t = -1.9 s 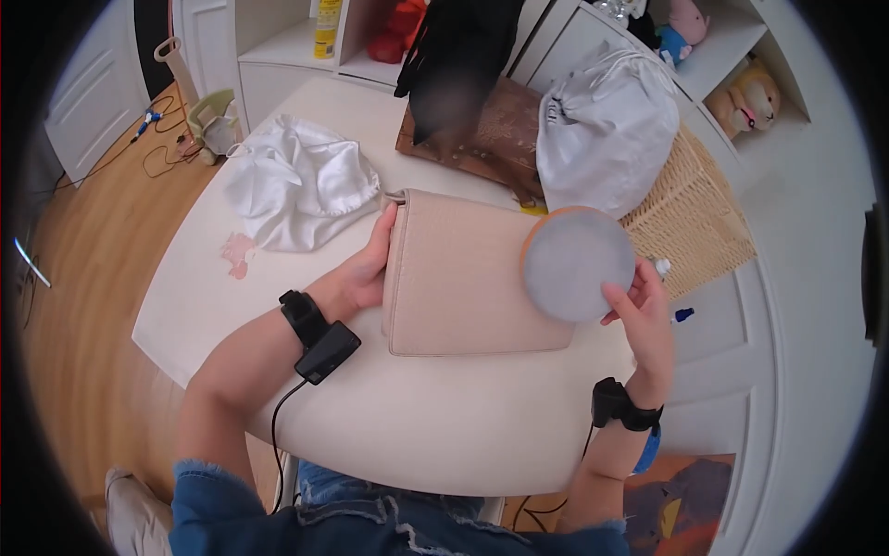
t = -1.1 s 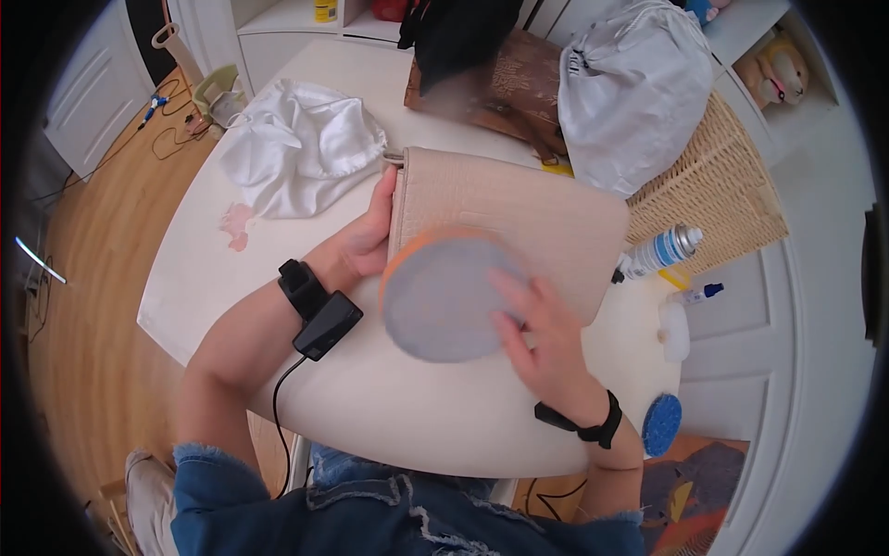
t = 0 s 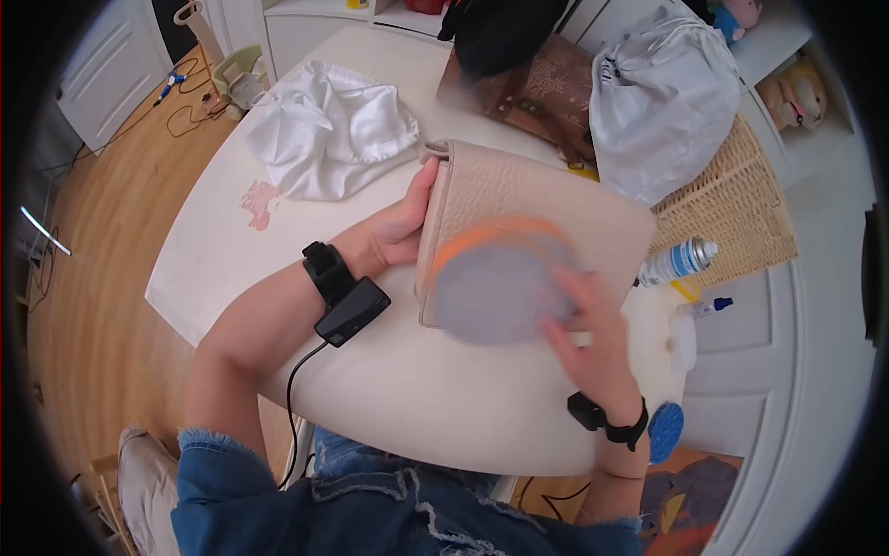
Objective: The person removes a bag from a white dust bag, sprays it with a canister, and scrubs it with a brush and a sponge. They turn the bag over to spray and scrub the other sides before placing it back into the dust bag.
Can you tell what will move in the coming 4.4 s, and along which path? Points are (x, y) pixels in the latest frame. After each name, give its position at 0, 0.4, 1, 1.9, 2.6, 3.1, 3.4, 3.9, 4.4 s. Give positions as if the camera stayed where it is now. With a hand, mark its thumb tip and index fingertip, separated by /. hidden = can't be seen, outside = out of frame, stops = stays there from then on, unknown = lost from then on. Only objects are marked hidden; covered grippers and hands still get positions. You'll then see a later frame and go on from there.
beige leather handbag: (531, 239) (529, 233) (529, 237) (527, 239) (522, 242) (524, 244) (523, 247) (521, 251) (526, 259)
round orange and gray sponge: (503, 281) (486, 285) (492, 301) (575, 278) (647, 250) (670, 247) (622, 318) (625, 266) (658, 243)
left hand: (430, 147)/(489, 179) (434, 148)/(491, 179) (431, 147)/(487, 175) (427, 149)/(483, 177) (421, 147)/(481, 175) (410, 148)/(482, 173) unknown
right hand: (550, 323)/(552, 268) (545, 321)/(556, 269) (545, 330)/(547, 276) (624, 299)/(648, 235) (658, 289)/(684, 241) (676, 280)/(708, 239) (647, 326)/(648, 278) (645, 295)/(666, 245) (673, 290)/(694, 247)

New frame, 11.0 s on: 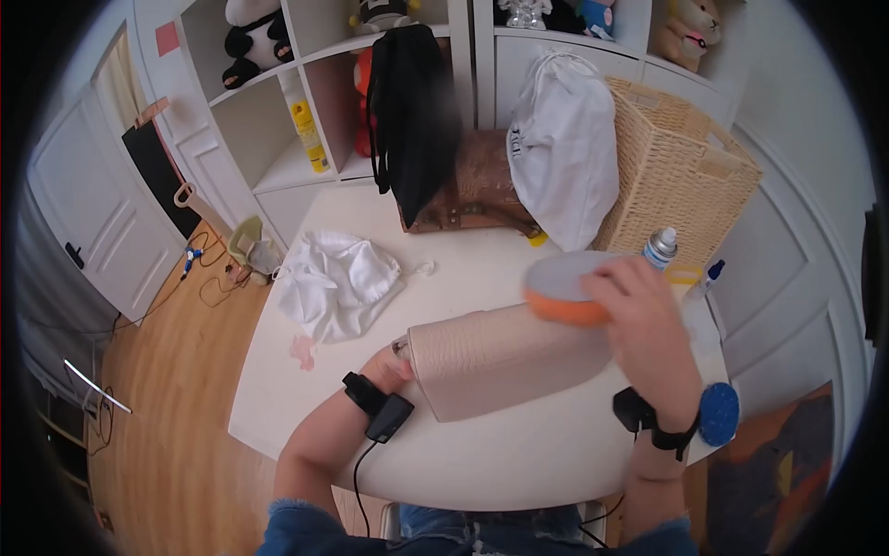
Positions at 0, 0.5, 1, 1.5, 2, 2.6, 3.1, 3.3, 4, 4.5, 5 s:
beige leather handbag: hidden (521, 354) (518, 352) (515, 351) (512, 350) (523, 350) (522, 348) (523, 342) (512, 333) (508, 321) (509, 322)
round orange and gray sponge: (581, 286) (597, 277) (614, 296) (568, 310) (533, 343) (453, 332) (446, 316) (514, 294) (527, 315) (552, 295) (532, 271)
right hand: (615, 317)/(588, 287) (623, 300)/(604, 277) (642, 338)/(621, 307) (599, 356)/(584, 320) (591, 371)/(559, 343) (530, 349)/(494, 326) (513, 336)/(470, 313) (540, 340)/(510, 304) (554, 366)/(526, 325) (556, 330)/(546, 284) (540, 309)/(512, 265)

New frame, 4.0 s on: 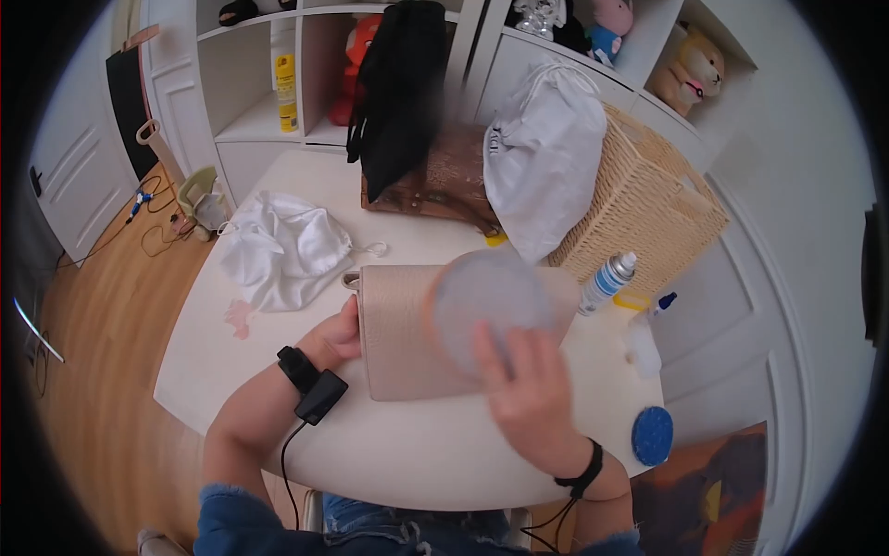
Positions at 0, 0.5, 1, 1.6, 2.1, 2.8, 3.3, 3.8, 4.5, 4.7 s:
beige leather handbag: (461, 328) (457, 316) (459, 317) (451, 311) (446, 301) (449, 302) (450, 304) (455, 308) stops
round orange and gray sponge: (489, 311) (512, 296) (499, 268) (449, 288) (447, 317) (454, 382) (479, 371) (457, 321) (620, 358) (600, 378)
left hand: (343, 292)/(404, 293) (352, 262)/(404, 273) (351, 271)/(409, 282) (362, 260)/(414, 273) (362, 254)/(412, 268) (360, 254)/(410, 268) stops
right hand: (509, 368)/(489, 322) (510, 332)/(509, 284) (500, 308)/(481, 259) (453, 337)/(427, 307) (459, 364)/(428, 332) (476, 414)/(443, 391) (492, 404)/(476, 369) (464, 361)/(449, 316) (603, 381)/(618, 343) (590, 399)/(604, 361)

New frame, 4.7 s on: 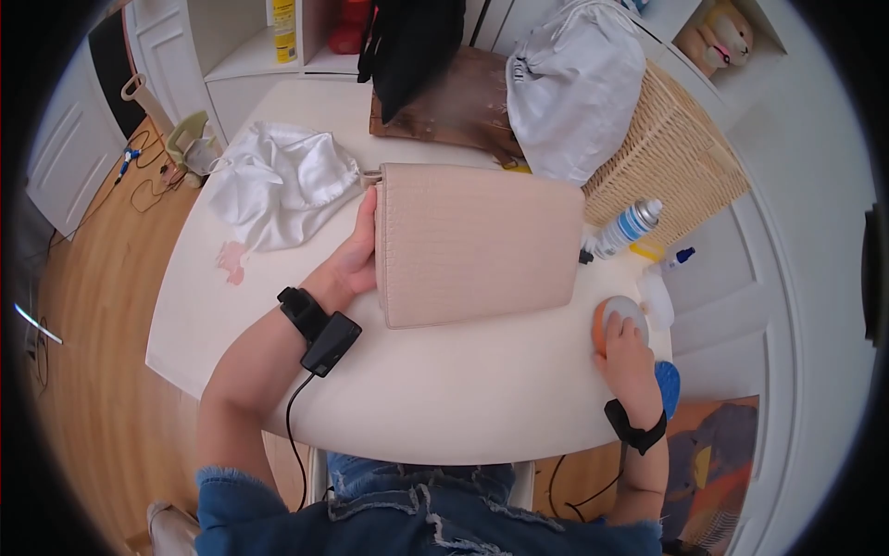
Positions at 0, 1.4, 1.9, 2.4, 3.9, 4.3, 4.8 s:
beige leather handbag: (478, 243) (458, 238) (471, 244) (479, 244) (472, 247) (469, 244) (464, 237)
blue and white spray can: (624, 229) (624, 229) (624, 229) (648, 229) (538, 360) (551, 378) (558, 273)
left hand: (367, 184)/(426, 199) (379, 187)/(413, 186) (414, 212)/(431, 191) (401, 206)/(440, 219) (410, 220)/(437, 219) (412, 231)/(430, 231) (395, 217)/(427, 225)
right hand: (608, 347)/(625, 309) (520, 271)/(491, 234) (634, 213)/(683, 198) (640, 208)/(697, 197) (529, 361)/(540, 330) (558, 331)/(562, 301) (573, 224)/(573, 218)

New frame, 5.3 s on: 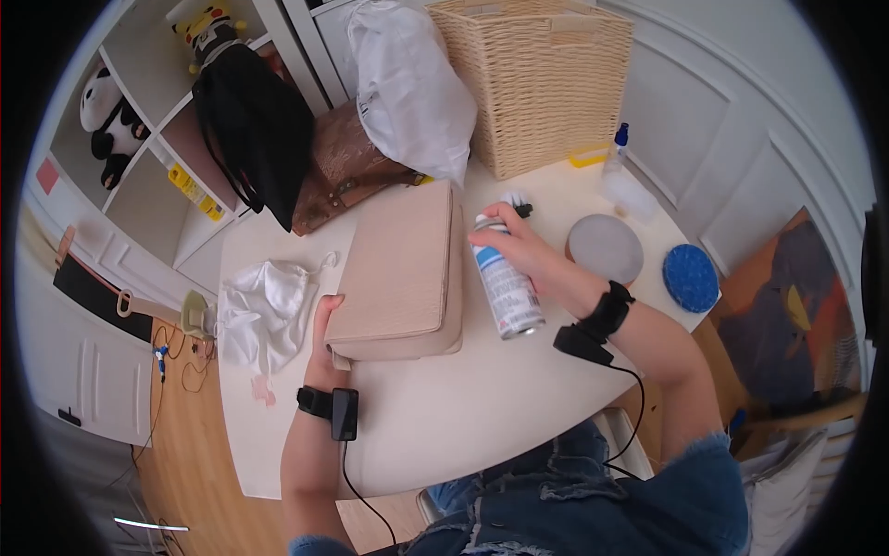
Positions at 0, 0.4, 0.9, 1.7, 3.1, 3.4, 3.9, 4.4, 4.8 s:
beige leather handbag: (399, 272) (401, 279) (404, 267) (398, 268) (384, 265) (378, 265) stops
blue and white spray can: (506, 278) (482, 336) (554, 160) (546, 162) stops
black brush with white bristles: (517, 206) (517, 206) (517, 206) (508, 211) (400, 333) (442, 274) (452, 261) (444, 276) (391, 332)
left hand: (334, 295)/(366, 286) (342, 295)/(371, 286) (355, 293)/(369, 270) (352, 283)/(351, 269) (349, 281)/(377, 274) (338, 278)/(365, 267) (336, 279)/(369, 265) stops
right hand: (470, 234)/(479, 218) (456, 341)/(461, 280) (538, 142)/(561, 115) (499, 228)/(501, 201) (408, 356)/(383, 331) (423, 315)/(406, 287) (431, 294)/(414, 260) (428, 310)/(407, 283) (397, 359)/(366, 345)

